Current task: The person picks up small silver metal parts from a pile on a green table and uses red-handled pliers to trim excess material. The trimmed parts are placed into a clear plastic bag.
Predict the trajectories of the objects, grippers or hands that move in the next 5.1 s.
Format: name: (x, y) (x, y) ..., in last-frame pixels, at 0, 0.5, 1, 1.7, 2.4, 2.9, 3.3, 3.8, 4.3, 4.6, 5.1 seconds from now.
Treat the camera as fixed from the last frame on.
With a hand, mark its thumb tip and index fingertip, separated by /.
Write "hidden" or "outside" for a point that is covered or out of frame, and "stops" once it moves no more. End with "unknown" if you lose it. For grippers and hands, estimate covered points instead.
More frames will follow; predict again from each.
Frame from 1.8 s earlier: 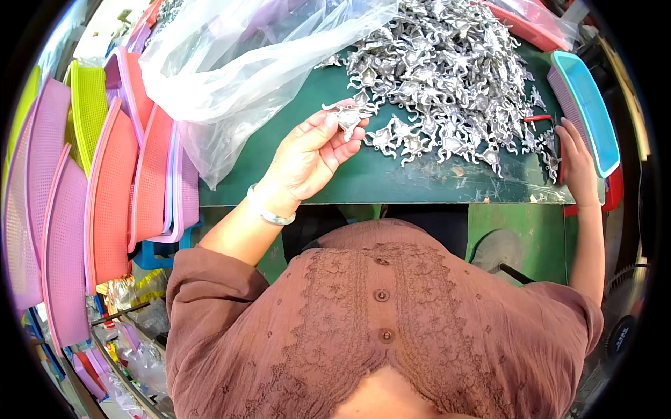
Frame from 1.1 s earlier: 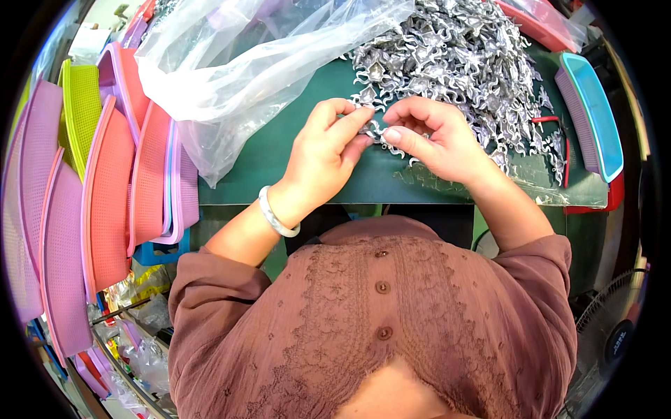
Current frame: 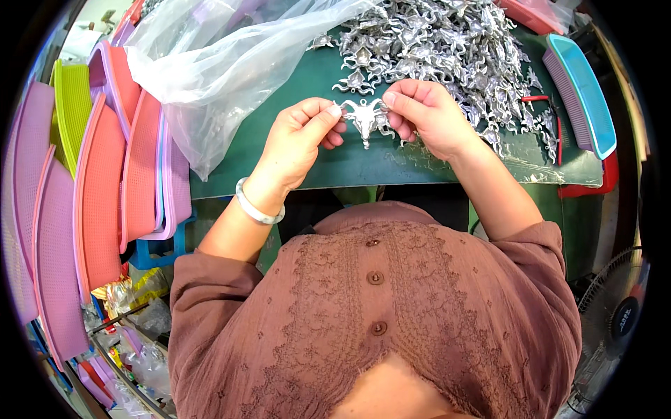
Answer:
silver ram-skull pendant: (364, 117) (364, 116) (359, 115) (356, 116) (358, 114) (357, 115) (352, 117) (358, 112) (359, 114) (365, 114) outside
right hand: (386, 96)/(385, 109) (385, 93)/(386, 105) (384, 89)/(381, 103) (381, 92)/(374, 98) (382, 92)/(381, 103) (383, 93)/(381, 102) (381, 101)/(377, 106) (390, 122)/(385, 112) (393, 123)/(388, 114) (399, 126)/(397, 113) (449, 81)/(448, 73)

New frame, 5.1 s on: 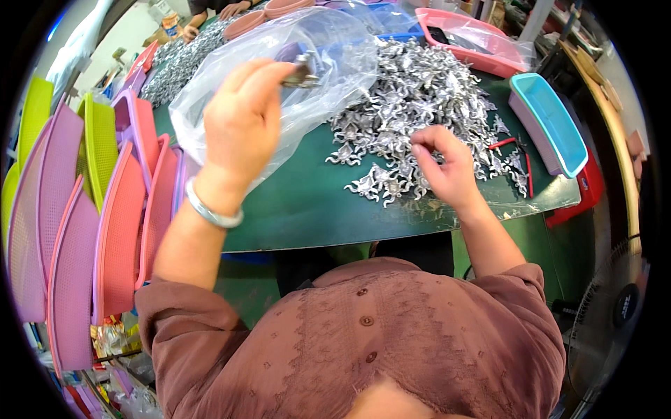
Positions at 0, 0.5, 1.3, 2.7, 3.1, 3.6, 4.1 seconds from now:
silver ram-skull pendant: hidden hidden hidden (359, 177) (350, 165) (356, 179) (358, 174)
clear plastic bag: (275, 92) (243, 101) (230, 106) (224, 149) stops
left hand: (272, 84)/(287, 65) (240, 123)/(234, 119) (223, 117)/(196, 94) (342, 156)/(343, 149) (338, 166)/(345, 170) (344, 177)/(349, 181) (331, 166)/(340, 168)
right hand: (418, 148)/(417, 141) (434, 95)/(435, 81) (447, 76)/(441, 71) (373, 174)/(368, 172) (369, 174)/(363, 172) (375, 159)/(369, 166) (379, 154)/(374, 162)

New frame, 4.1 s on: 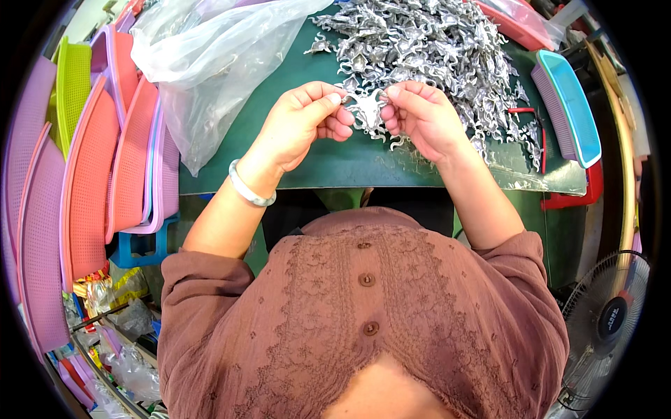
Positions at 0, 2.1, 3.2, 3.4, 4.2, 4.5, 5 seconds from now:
right hand: (394, 89)/(386, 97) (394, 86)/(382, 102) (389, 95)/(381, 101) (389, 95)/(380, 100) (387, 119)/(382, 98) stops

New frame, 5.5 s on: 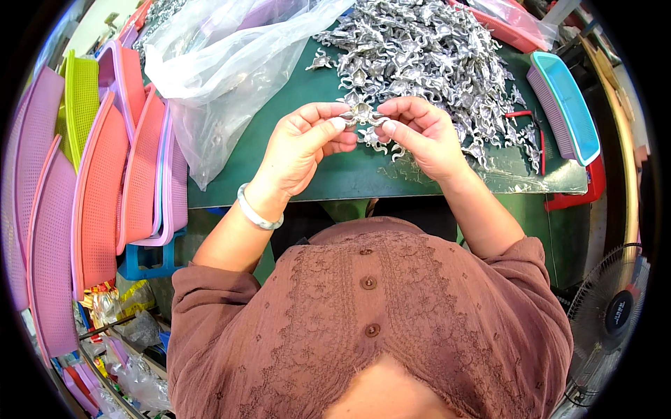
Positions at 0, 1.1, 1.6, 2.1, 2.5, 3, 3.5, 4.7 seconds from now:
silver ram-skull pendant: hidden hidden (427, 74) (404, 87) (372, 138) (357, 126) (353, 129) (351, 129)
clear plastic bag: (223, 72) (256, 36) (188, 68) (212, 68) (191, 94) stops
left hand: (337, 120)/(347, 110) (259, 34)/(243, 23) (120, 40)/(114, 44) (185, 38)/(186, 9) (365, 142)/(370, 139) (347, 132)/(355, 130) (337, 131)/(350, 132) (332, 127)/(344, 140)
right hand: (388, 126)/(382, 112) (433, 94)/(427, 82) (447, 77)/(442, 75) (431, 89)/(424, 90) (378, 117)/(375, 121) (382, 115)/(372, 111) stops

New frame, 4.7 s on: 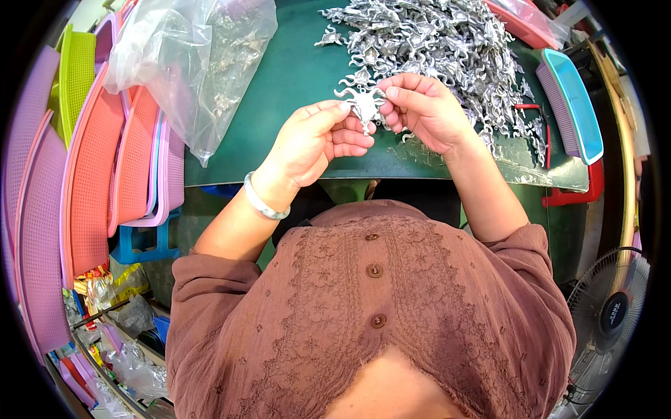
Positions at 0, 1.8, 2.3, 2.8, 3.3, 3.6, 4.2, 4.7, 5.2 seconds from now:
silver ram-skull pendant: (364, 106) (363, 107) (364, 108) (365, 103) (351, 111) (345, 109) outside hidden hidden
left hand: (344, 103)/(356, 117) (339, 101)/(357, 118) (338, 103)/(358, 117) (336, 99)/(357, 106) (317, 86)/(355, 79) (313, 84)/(349, 78) outside outside (172, 28)/(171, 29)

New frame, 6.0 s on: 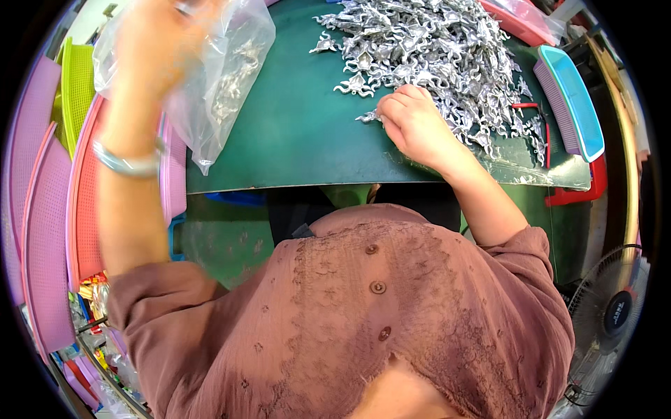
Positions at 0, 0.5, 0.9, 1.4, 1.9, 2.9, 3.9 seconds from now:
silver ram-skull pendant: (374, 116) (367, 113) (358, 114) (354, 115) stops
left hand: (201, 4)/outside (346, 113)/(355, 113) (331, 102)/(346, 111) (342, 121)/(344, 112) (340, 121)/(343, 113) (329, 117)/(339, 115) (327, 119)/(338, 119)
right hand: (382, 122)/(382, 116) (384, 88)/(374, 89) (391, 96)/(375, 94) (384, 106)/(371, 96) (382, 103)/(370, 96) stops

